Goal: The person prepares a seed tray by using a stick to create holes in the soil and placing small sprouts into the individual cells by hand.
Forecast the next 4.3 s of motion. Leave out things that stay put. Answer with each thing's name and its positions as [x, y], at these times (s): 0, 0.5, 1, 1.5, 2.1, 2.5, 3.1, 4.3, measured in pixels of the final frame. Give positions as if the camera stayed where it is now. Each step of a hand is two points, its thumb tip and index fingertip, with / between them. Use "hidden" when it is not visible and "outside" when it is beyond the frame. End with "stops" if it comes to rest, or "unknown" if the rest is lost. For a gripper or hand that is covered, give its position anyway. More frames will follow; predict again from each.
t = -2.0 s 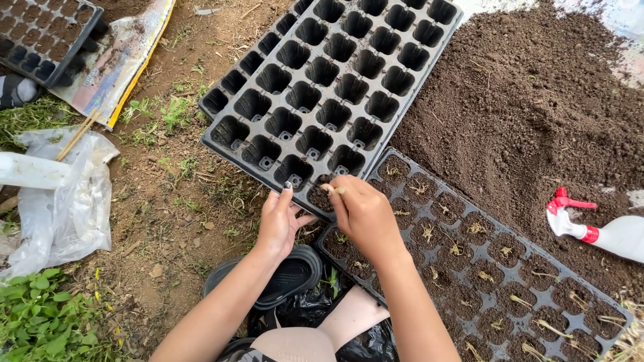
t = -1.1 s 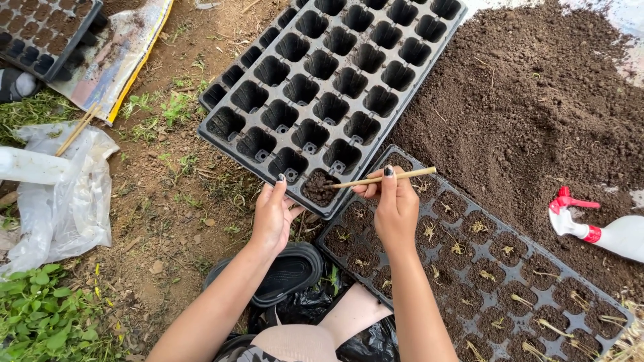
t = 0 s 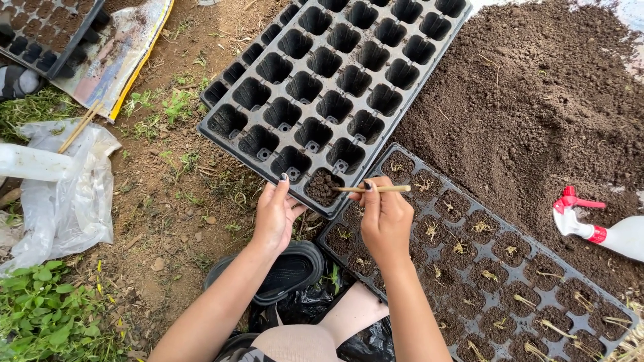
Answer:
black seed tray with mostly empty cells: [349, 51] [350, 50] [347, 57] [323, 54] [334, 65] stops
thin wooden stick: [371, 189] [368, 190] [409, 194] [464, 231] [578, 346] [483, 296] [496, 298] [589, 321]
left hand: [284, 181]/[291, 178] [284, 182]/[292, 179] [278, 181]/[285, 179] [250, 149]/[250, 145] [316, 214]/[298, 185] [315, 225]/[308, 201] [319, 227]/[322, 213] [439, 231]/[438, 238]
right hand: [375, 182]/[360, 193] [372, 183]/[355, 194] [420, 191]/[396, 189] [468, 242]/[466, 235] [580, 352]/[577, 341] [490, 309]/[484, 294] [504, 314]/[502, 303] outside/[612, 355]

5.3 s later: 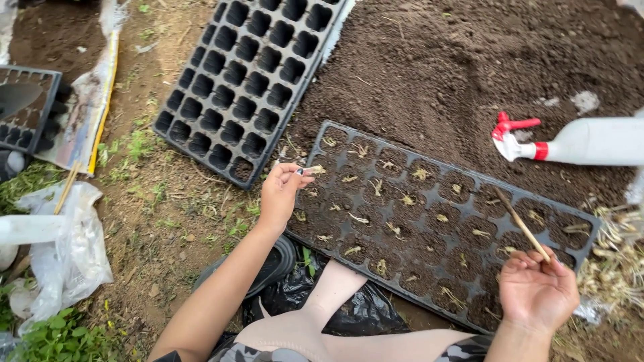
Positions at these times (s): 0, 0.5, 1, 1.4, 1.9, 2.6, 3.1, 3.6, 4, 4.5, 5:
thin wooden stick: [523, 227] [519, 223] [511, 220] [510, 221] [505, 221] [501, 221] [453, 233] [430, 225] [425, 220] [436, 227] [433, 223]
small pale sprout: [315, 170] [306, 177] [302, 180] [294, 177] [297, 179] [307, 172] [303, 175] [289, 181] stops
left hand: [301, 172]/[302, 172] [294, 183]/[298, 176] [294, 188]/[298, 180] [291, 188]/[293, 181] [291, 186]/[293, 176] [304, 179]/[300, 176] [296, 178]/[301, 177] [287, 185]/[291, 182] [285, 187]/[288, 182] stops
right hand: [550, 262]/[550, 255] [545, 253]/[541, 254] [537, 250]/[535, 245] [537, 252]/[533, 249] [533, 253]/[530, 250] [528, 252]/[527, 246] [467, 242]/[457, 232] [442, 233]/[433, 223] [436, 231]/[427, 220] [450, 232]/[438, 225] [447, 231]/[434, 224]

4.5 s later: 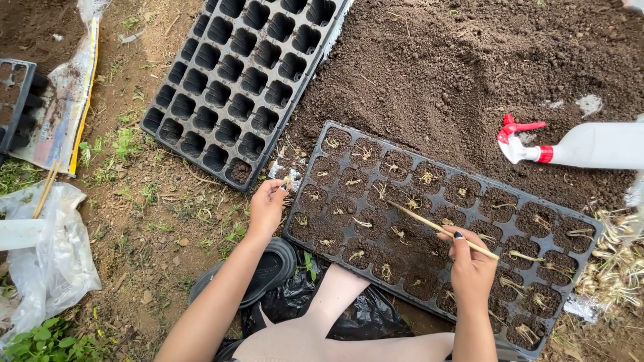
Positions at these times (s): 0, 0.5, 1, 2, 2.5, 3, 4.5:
thin wooden stick: [443, 230] [440, 227] [434, 218] [428, 208] [399, 197] [416, 186] [423, 158]
small pale sprout: [287, 181] [287, 182] [287, 185] [285, 184] [281, 181] [273, 180] [274, 176]
left hand: [283, 190]/[286, 183] [282, 191]/[286, 181] [282, 193]/[286, 184] [280, 192]/[284, 184] [275, 190]/[279, 182] [267, 188]/[271, 180] [269, 185]/[271, 176]
right hand: [457, 236]/[444, 228] [455, 235]/[442, 227] [445, 230]/[436, 218] [440, 222]/[432, 209] [409, 214]/[402, 198] [425, 203]/[415, 188] [442, 160]/[429, 156]

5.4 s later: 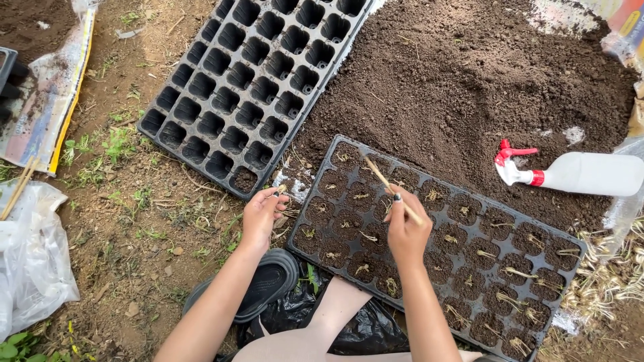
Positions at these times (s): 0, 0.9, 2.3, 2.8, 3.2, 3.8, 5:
thin wooden stick: [393, 191] [368, 199] [363, 203] [364, 195] [368, 195] [419, 211] [544, 273]
small pale sprout: [281, 189] [278, 192] [280, 190] [281, 191] [283, 192] [300, 202] [314, 216]
left hand: [276, 198]/[277, 189] [273, 199]/[276, 191] [275, 200]/[278, 189] [276, 200]/[279, 190] [276, 201]/[279, 191] [293, 207]/[299, 200] [306, 223]/[311, 213]
right hand: [398, 202]/[389, 190] [371, 214]/[365, 203] [366, 222]/[363, 206] [367, 215]/[365, 197] [370, 214]/[366, 197] [420, 236]/[423, 214] [553, 281]/[553, 281]

